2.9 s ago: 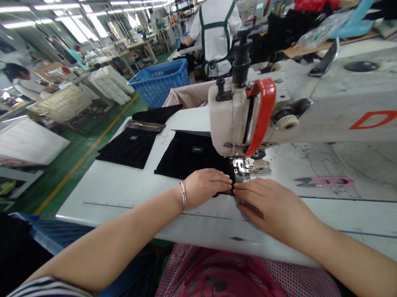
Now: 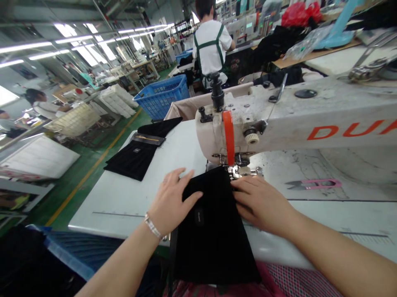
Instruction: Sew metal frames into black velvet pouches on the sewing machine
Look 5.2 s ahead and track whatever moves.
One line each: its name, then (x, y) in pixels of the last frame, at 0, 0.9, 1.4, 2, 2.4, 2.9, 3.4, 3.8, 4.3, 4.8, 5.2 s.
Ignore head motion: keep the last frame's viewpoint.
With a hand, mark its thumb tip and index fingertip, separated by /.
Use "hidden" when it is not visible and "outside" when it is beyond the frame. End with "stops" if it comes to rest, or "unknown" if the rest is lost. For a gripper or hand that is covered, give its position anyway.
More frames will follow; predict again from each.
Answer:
black velvet pouch with zipper and label: (214, 224) (200, 224) (201, 219) (204, 221) (203, 220) (203, 222) (202, 211) (202, 192) (201, 173) (201, 157) (201, 148)
left hand: (201, 196)/(196, 176) (166, 247)/(177, 217) outside/(244, 288) (226, 296)/(236, 288) (228, 296)/(238, 288) outside (221, 254)/(235, 234) (228, 250)/(235, 244) (226, 217)/(232, 215) (222, 187)/(228, 188) (218, 170)/(226, 172)
right hand: (237, 203)/(233, 200) (212, 239)/(211, 223) (232, 292)/outside outside outside outside (251, 296)/(235, 285) (245, 255)/(232, 246) (245, 226)/(230, 215) (237, 195)/(231, 190) (238, 187)/(232, 179)

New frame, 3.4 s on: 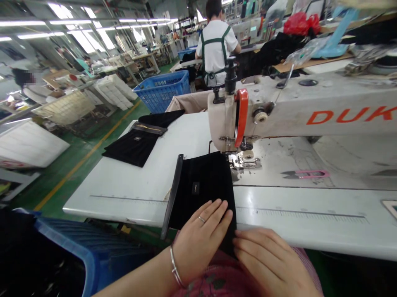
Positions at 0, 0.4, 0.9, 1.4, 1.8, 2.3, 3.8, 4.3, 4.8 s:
black velvet pouch with zipper and label: (203, 194) (204, 177) (203, 161) (204, 146) (204, 138) (204, 136) (201, 190) (199, 181) (199, 181)
left hand: (220, 232)/(233, 215) (228, 227)/(234, 222) (226, 200)/(231, 199) (222, 174)/(228, 176) (219, 159)/(227, 162) (219, 160)/(225, 160) (243, 235)/(243, 204) (232, 213)/(237, 195) (233, 210)/(239, 193)
right hand: (248, 262)/(234, 254) (243, 229)/(231, 223) (243, 208)/(230, 198) (237, 181)/(231, 178) (237, 175)/(231, 169) (242, 169)/(238, 168) (257, 206)/(264, 219) (251, 186)/(238, 189) (249, 189)/(242, 196)

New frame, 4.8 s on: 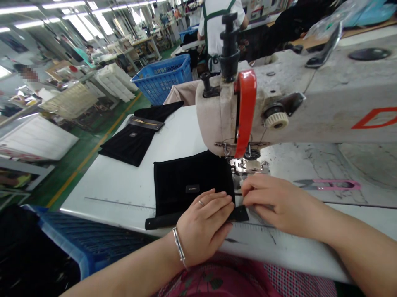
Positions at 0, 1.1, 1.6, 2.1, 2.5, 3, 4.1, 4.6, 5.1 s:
black velvet pouch with zipper and label: (194, 190) (195, 151) (193, 154) (191, 150) (191, 150) (191, 149) (187, 152) outside outside
left hand: (232, 227)/(240, 207) (222, 178)/(228, 172) (227, 180)/(230, 179) (226, 170)/(228, 171) (225, 167)/(227, 169) (225, 167)/(227, 169) (214, 201)/(215, 172) outside (132, 173)/(127, 162)
right hand: (253, 202)/(244, 209) (246, 180)/(237, 173) (240, 183)/(232, 179) (242, 178)/(233, 174) (242, 175)/(233, 169) (243, 176)/(233, 171) (250, 174)/(236, 169) unknown

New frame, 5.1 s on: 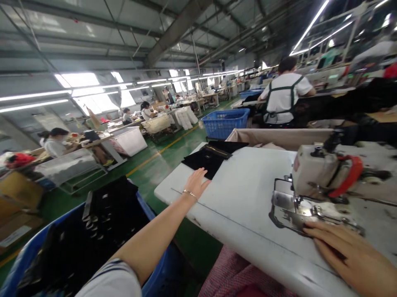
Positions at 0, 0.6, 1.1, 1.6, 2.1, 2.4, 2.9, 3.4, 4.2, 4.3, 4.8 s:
black velvet pouch with zipper and label: (210, 156) (210, 154) (219, 152) (246, 212) (260, 245) (285, 265) (309, 284) (306, 275) (259, 210) (262, 210) (261, 202)
left hand: (206, 182)/(203, 173) (206, 174)/(210, 168) (215, 146)/(213, 141) (256, 202)/(254, 189) (259, 239)/(263, 231) (298, 274)/(292, 244) (285, 260)/(284, 251) (285, 247)/(280, 241) (291, 203)/(293, 199) (291, 211)/(299, 206) (291, 205)/(299, 202)
right hand: (316, 245)/(306, 233) outside outside outside (295, 267)/(293, 263) (318, 285)/(302, 278) (338, 296)/outside outside (306, 236)/(290, 224) (309, 241)/(293, 227) (304, 231)/(291, 219)

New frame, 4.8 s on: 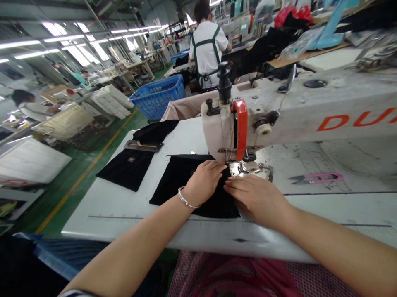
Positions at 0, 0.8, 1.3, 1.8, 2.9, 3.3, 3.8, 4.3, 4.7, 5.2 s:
black velvet pouch with zipper and label: (195, 186) (198, 193) (200, 191) (198, 192) (198, 189) (197, 180) (197, 180) (198, 180) (197, 178) (196, 162)
left hand: (223, 173)/(230, 167) (223, 181)/(233, 175) (223, 180)/(233, 175) (235, 226)/(236, 185) (230, 212)/(238, 203) (224, 200)/(236, 192) (230, 212)/(239, 209) (230, 218)/(241, 216) (230, 214)/(238, 214) (226, 187)/(233, 190)
right hand: (235, 195)/(224, 188) (238, 206)/(226, 198) (239, 204)/(227, 197) (259, 204)/(237, 200) (244, 223)/(242, 222) (245, 223)/(236, 216) (253, 231)/(239, 226) (254, 225)/(246, 221) (251, 224)/(238, 217) (244, 198)/(233, 193)

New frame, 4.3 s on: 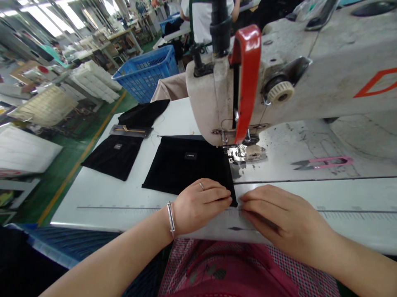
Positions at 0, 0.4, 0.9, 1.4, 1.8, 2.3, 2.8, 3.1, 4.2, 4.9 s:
black velvet pouch with zipper and label: (189, 167) (188, 165) (186, 147) (185, 133) (185, 132) (177, 144) (213, 229) (200, 221) (196, 213) (202, 212)
left hand: (224, 207)/(236, 205) (225, 202)/(233, 203) (220, 174)/(228, 176) (219, 155)/(225, 156) (219, 151)/(222, 153) (204, 162)/(216, 153) (224, 184)/(230, 164) (216, 172)/(228, 158) (153, 242)/(148, 282) (184, 276)/(186, 254)
right hand: (250, 214)/(242, 209) (247, 213)/(233, 205) (240, 185)/(229, 180) (236, 174)/(230, 166) (237, 173)/(228, 166) (250, 165)/(247, 161) (243, 180)/(231, 176) (237, 179)/(226, 174) (209, 229)/(211, 223) (237, 279)/(233, 283)

